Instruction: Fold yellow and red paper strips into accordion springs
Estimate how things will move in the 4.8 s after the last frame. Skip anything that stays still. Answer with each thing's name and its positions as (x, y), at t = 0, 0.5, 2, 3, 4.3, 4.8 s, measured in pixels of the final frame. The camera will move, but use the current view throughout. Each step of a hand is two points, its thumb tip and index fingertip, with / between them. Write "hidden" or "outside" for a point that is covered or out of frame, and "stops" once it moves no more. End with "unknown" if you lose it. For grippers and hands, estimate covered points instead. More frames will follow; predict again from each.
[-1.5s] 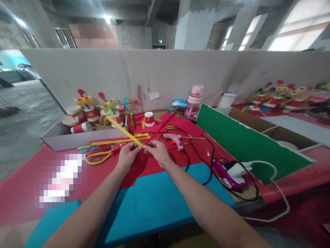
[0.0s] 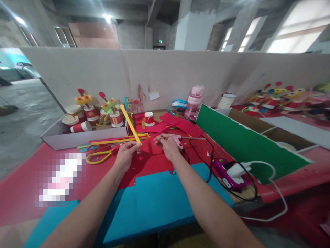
yellow paper strip: (131, 125) (133, 126) (145, 127) (152, 118) (163, 129) (163, 131)
red paper strip: (163, 130) (164, 143) (125, 147) (128, 143) (128, 126) (126, 127)
left hand: (141, 144)/(139, 146) (143, 146)/(141, 149) (143, 146)/(140, 146) (135, 140)/(136, 143) (145, 148)/(144, 146) (143, 145)/(142, 149)
right hand: (156, 135)/(157, 138) (144, 145)/(144, 145) (145, 142)/(145, 144) (149, 140)/(150, 142) (145, 144)/(146, 143) (144, 144)/(144, 144)

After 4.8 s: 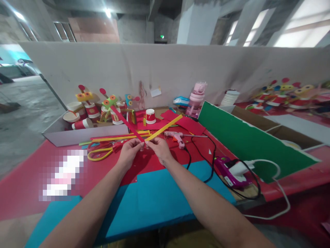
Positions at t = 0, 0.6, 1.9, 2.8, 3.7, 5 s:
yellow paper strip: (164, 128) (160, 130) (120, 144) (118, 148) (128, 125) (132, 124)
red paper strip: (127, 124) (129, 124) (144, 119) (144, 120) (163, 128) (129, 147)

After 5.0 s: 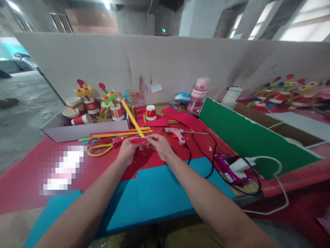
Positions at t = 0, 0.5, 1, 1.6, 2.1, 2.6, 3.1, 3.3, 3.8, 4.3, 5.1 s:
yellow paper strip: (133, 119) (142, 117) (138, 114) (151, 116) (174, 134) (164, 125) (164, 126) (163, 126) (159, 130) (159, 129) (172, 139)
red paper strip: (129, 143) (125, 143) (122, 143) (124, 144) (128, 148) (135, 126) (132, 123) (134, 127) (133, 128) (133, 128) (122, 130)

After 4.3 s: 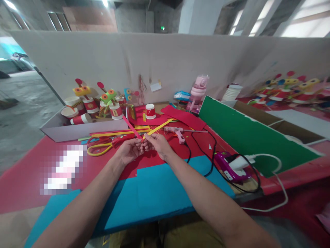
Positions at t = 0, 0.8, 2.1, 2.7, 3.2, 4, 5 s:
yellow paper strip: (158, 128) (171, 138) (153, 133) (124, 156) (123, 144) (119, 141) (122, 134)
red paper strip: (132, 127) (121, 129) (130, 119) (132, 118) (138, 115) (147, 117) (150, 116)

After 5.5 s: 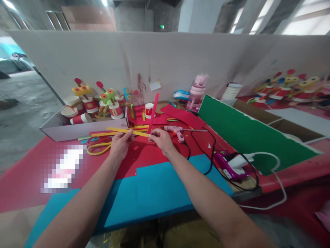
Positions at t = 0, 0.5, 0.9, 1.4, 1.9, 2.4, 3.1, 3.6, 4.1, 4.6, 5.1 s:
yellow paper strip: (129, 132) (130, 126) (126, 123) (123, 125) (129, 122) (129, 122) (129, 120) (132, 119) (132, 119) (136, 117) (144, 113)
red paper strip: (154, 114) (159, 111) (159, 120) (158, 122) (159, 122) (160, 126) (158, 126) (159, 141) (128, 155) (130, 149) (124, 138)
left hand: (133, 130)/(131, 133) (116, 126)/(115, 126) (145, 138)/(144, 138) (143, 137)/(140, 140) (144, 138)/(142, 139) (143, 138)/(141, 140) (142, 137)/(141, 138) (144, 138)/(142, 140) (143, 138)/(142, 139) (145, 139)/(144, 135) (143, 136)/(142, 134)

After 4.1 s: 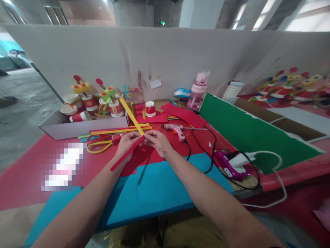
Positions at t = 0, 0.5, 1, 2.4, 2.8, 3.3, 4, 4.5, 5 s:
yellow paper strip: (132, 117) (136, 115) (144, 111) (151, 114) (149, 114) (148, 116) (152, 114) (153, 114) (155, 115)
red paper strip: (128, 153) (130, 147) (125, 136) (122, 133) (122, 135) (123, 133) (124, 120) (124, 122) (127, 120)
left hand: (144, 137)/(143, 137) (146, 137)/(145, 134) (143, 134)/(142, 133) (143, 135)/(142, 136) (143, 134)/(142, 135) (142, 134)/(139, 143) (141, 126)/(141, 135) (142, 128)/(143, 133) (144, 130)/(142, 134)

